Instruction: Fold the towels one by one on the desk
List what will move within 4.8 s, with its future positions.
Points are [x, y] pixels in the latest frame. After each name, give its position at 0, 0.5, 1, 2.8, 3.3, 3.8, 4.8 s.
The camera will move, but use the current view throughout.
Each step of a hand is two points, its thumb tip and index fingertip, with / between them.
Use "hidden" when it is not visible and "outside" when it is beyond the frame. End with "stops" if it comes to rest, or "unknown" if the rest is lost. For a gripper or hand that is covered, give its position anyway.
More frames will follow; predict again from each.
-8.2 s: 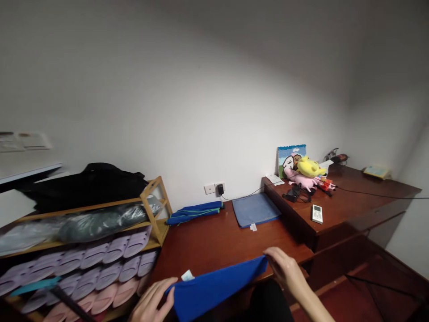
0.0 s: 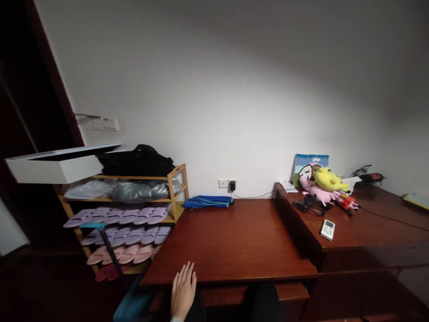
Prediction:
bunch of blue towels: hidden hidden [255, 234] [209, 198] stops
purple towel: hidden hidden [243, 250] [208, 208] [209, 208] [209, 206] [213, 191]
left hand: [193, 274]/[194, 262] [193, 273]/[193, 263] [183, 251]/[186, 245] [181, 263]/[185, 252] unknown

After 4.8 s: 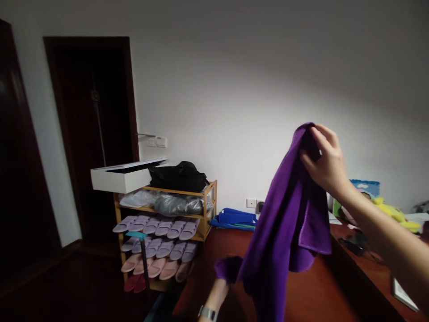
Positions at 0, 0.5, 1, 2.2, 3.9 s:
purple towel: [285, 224] [292, 279] [270, 271] [267, 276] [260, 277]

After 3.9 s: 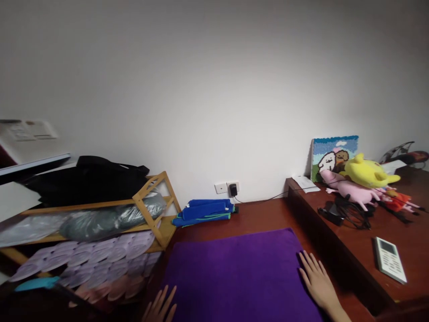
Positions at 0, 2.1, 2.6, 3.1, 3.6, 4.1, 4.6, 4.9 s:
purple towel: [236, 279] [195, 288] [195, 283] [176, 298] outside [226, 295] [243, 270] [240, 277]
right hand: [300, 273]/[299, 257] [176, 258]/[176, 257] [173, 260]/[175, 256] [172, 249]/[168, 237] [255, 239]/[263, 227] [280, 233]/[277, 226] [265, 281]/[265, 267] [264, 309]/[266, 286]

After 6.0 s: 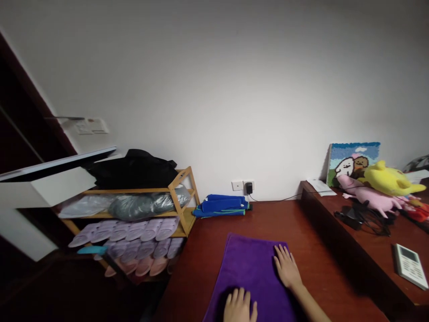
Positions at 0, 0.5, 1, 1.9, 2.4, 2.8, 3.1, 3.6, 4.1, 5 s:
purple towel: [253, 279] [254, 280] [251, 276] [255, 271] [255, 274] [250, 265] [254, 262] [254, 264] [254, 269] [254, 274]
right hand: [275, 257]/[275, 247] [273, 253]/[275, 242] [275, 254]/[279, 243] [274, 251]/[277, 241] [274, 252]/[278, 241] [272, 243]/[275, 234] [272, 243]/[275, 233] [272, 246]/[274, 236] [277, 265]/[280, 253] [278, 269]/[280, 255]

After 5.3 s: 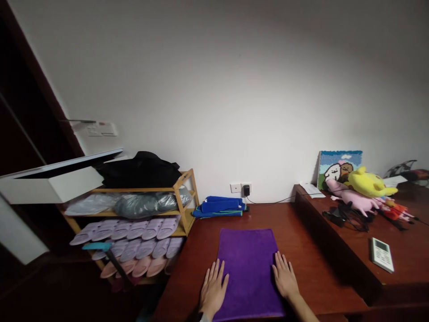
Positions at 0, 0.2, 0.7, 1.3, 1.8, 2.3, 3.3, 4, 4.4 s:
left hand: [227, 276]/[223, 262] [235, 273]/[233, 259] [272, 289]/[272, 271] [225, 293]/[221, 276] [250, 291]/[250, 273] [250, 287]/[247, 270] [236, 280]/[229, 264] [232, 264]/[228, 252] [232, 263]/[228, 251]
right hand: [273, 267]/[275, 255] [276, 278]/[278, 265] [278, 284]/[277, 269] [277, 291]/[278, 274] [278, 296]/[280, 280] [278, 297]/[279, 280] [272, 272]/[275, 260] [272, 275]/[276, 261] [268, 254]/[270, 244]

